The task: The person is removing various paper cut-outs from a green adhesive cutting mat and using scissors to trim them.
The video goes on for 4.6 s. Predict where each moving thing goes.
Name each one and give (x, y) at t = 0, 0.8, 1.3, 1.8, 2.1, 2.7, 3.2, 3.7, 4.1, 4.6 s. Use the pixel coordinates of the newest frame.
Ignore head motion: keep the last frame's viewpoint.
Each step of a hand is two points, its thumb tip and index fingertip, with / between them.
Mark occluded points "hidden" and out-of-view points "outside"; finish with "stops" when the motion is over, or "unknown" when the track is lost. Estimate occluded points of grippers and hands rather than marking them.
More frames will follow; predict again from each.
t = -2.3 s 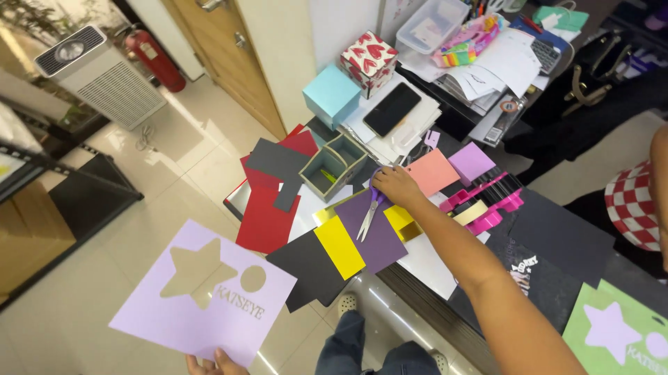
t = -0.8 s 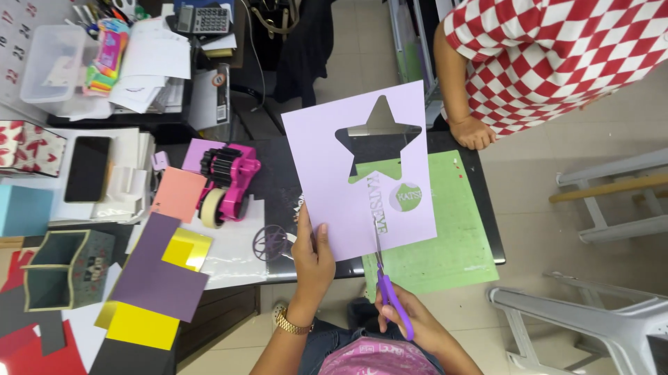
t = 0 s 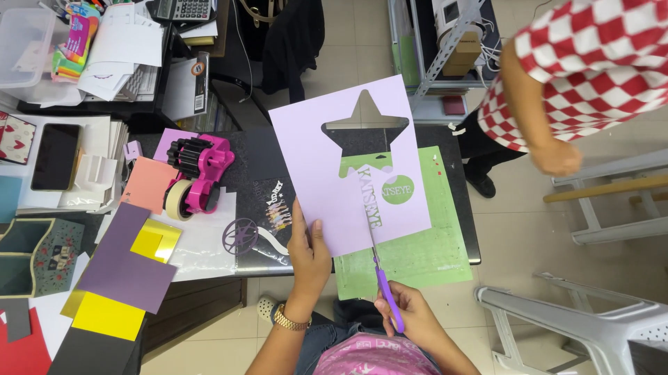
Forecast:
purple-handled scissors: (380, 273) (391, 273) (393, 276) (397, 273) (399, 271) (400, 294) (409, 297) (428, 311) (411, 302) (409, 294)
lavender cardstock sheet: (326, 182) (345, 206) (340, 207) (352, 213) (354, 212) (344, 193) (349, 231) (338, 213) (353, 233) (358, 256)
left hand: (317, 224)/(295, 198) (335, 240)/(316, 207) (336, 244)/(316, 212) (344, 248)/(325, 216) (346, 247)/(328, 215) (322, 225)/(312, 191) (316, 244)/(330, 205) (299, 230)/(307, 190) (316, 242)/(330, 202) (324, 261)/(343, 222)
right hand: (373, 302)/(378, 308) (385, 297)/(388, 304) (383, 299)/(389, 307) (387, 296)/(393, 304) (387, 294)/(396, 302) (423, 327)/(396, 328) (447, 333)/(421, 332) (483, 339)/(442, 359) (463, 333)/(422, 349) (450, 336)/(422, 332)

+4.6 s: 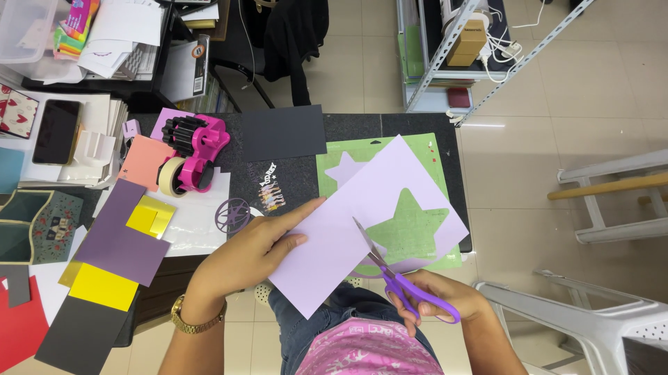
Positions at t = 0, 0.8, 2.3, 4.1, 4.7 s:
purple-handled scissors: (387, 273) (388, 275) (420, 291) (400, 218) (398, 247)
lavender cardstock sheet: (336, 231) (331, 229) (365, 229) (386, 253) (377, 271)
left hand: (301, 235)/(323, 198) (294, 235)/(315, 195) (360, 236)/(355, 196) (385, 258)/(377, 211) (367, 215)/(384, 152)
right hand: (423, 312)/(400, 311) (403, 315)/(410, 312) (408, 293)/(370, 283) (367, 329)/(369, 333) (387, 271)/(395, 284)

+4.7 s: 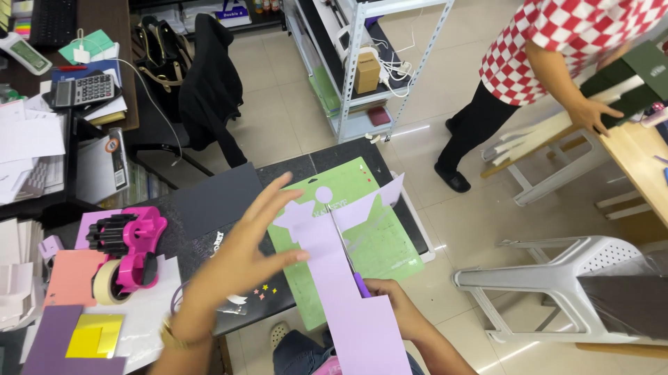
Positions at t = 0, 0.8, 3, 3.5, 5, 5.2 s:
purple-handled scissors: (355, 273) (344, 302) (435, 207) (441, 206) outside outside
lavender cardstock sheet: (350, 302) (253, 313) hidden outside stops
lavender cardstock scrap with cut-out holes: (371, 214) (268, 231) (435, 223) hidden hidden hidden
left hand: (308, 257)/(305, 196) (186, 267)/(236, 231) unknown
right hand: (352, 300)/(363, 310) (325, 321)/(330, 309) (441, 212)/(440, 208) (434, 218)/(436, 214) (306, 252)/(303, 248) (335, 210)/(336, 200)

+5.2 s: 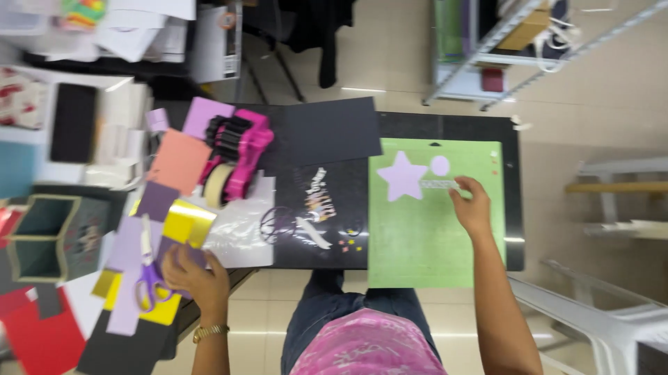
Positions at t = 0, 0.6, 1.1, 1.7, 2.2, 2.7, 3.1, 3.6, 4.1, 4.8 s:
round lavender paper cut-out: (439, 166) (439, 166) (437, 164) (437, 168) (438, 167) (441, 167) (411, 206) (344, 238) (353, 229) (346, 212)
left hand: (207, 252)/(187, 244) (405, 241)/(413, 214) (406, 244)/(408, 217) (405, 245)/(406, 218) (404, 244)/(407, 219) (403, 244)/(406, 220) (409, 230)/(394, 207) (342, 243)/(340, 235) (347, 230)/(345, 222) (342, 207)/(342, 204)
right hand: (450, 189)/(454, 178) (434, 175)/(443, 159) (434, 175)/(443, 159) (442, 165)/(444, 161) (445, 162)/(446, 155) (448, 161)/(452, 153) (417, 197)/(417, 185) (384, 223)/(386, 215) (400, 217)/(401, 215) (447, 218)/(447, 214)

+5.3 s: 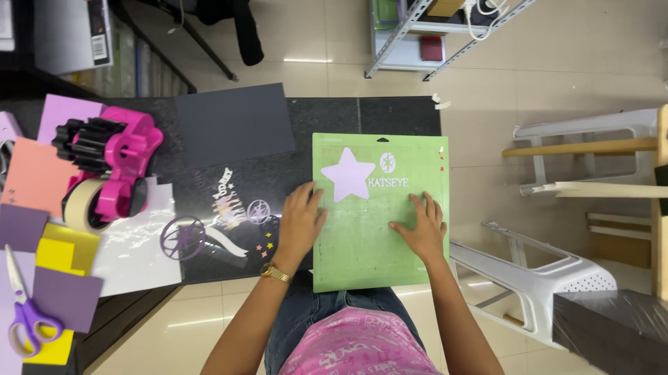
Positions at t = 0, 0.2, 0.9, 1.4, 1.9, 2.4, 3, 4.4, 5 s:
green cutting mat: (380, 211) (380, 212) (380, 214) (421, 202) (425, 206) (491, 226) (425, 215) (455, 192) (450, 189)
left hand: (322, 211)/(322, 192) (361, 212)/(361, 187) (344, 182)/(318, 151) (375, 168)/(363, 167) (383, 182)/(341, 117) (512, 256)/(476, 187) (482, 192)/(468, 220) (474, 188)/(470, 214) (469, 186)/(464, 209)
right hand: (390, 223)/(411, 196) (408, 206)/(418, 188) (440, 195)/(445, 191) (517, 195)/(524, 181) (536, 163)/(513, 148) (642, 219)/(600, 214) (462, 222)/(461, 186) (511, 196)/(509, 191) (503, 197)/(505, 190)

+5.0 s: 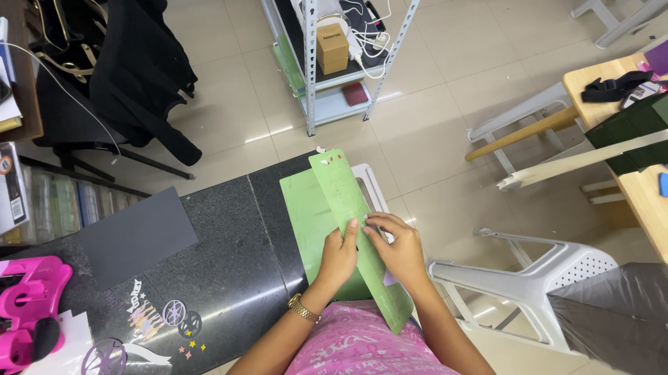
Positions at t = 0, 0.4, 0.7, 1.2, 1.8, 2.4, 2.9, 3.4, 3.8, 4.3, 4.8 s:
green cutting mat: (344, 229) (344, 229) (344, 229) (340, 231) (324, 209) (336, 221) (339, 231) stops
left hand: (350, 223)/(359, 245) (353, 224)/(360, 246) (354, 225)/(360, 247) (354, 226)/(360, 246) (332, 219)/(328, 242) (348, 222)/(341, 253) (353, 228)/(357, 241) (347, 229)/(355, 242) stops
right hand: (366, 228)/(365, 221) (370, 226)/(364, 223) (368, 229)/(365, 224) (369, 230)/(365, 225) (369, 236)/(371, 218) (373, 236)/(373, 223) (373, 233)/(368, 228) (386, 231)/(386, 221) (374, 234)/(373, 229) (374, 233)/(373, 231) (376, 232)/(374, 225)

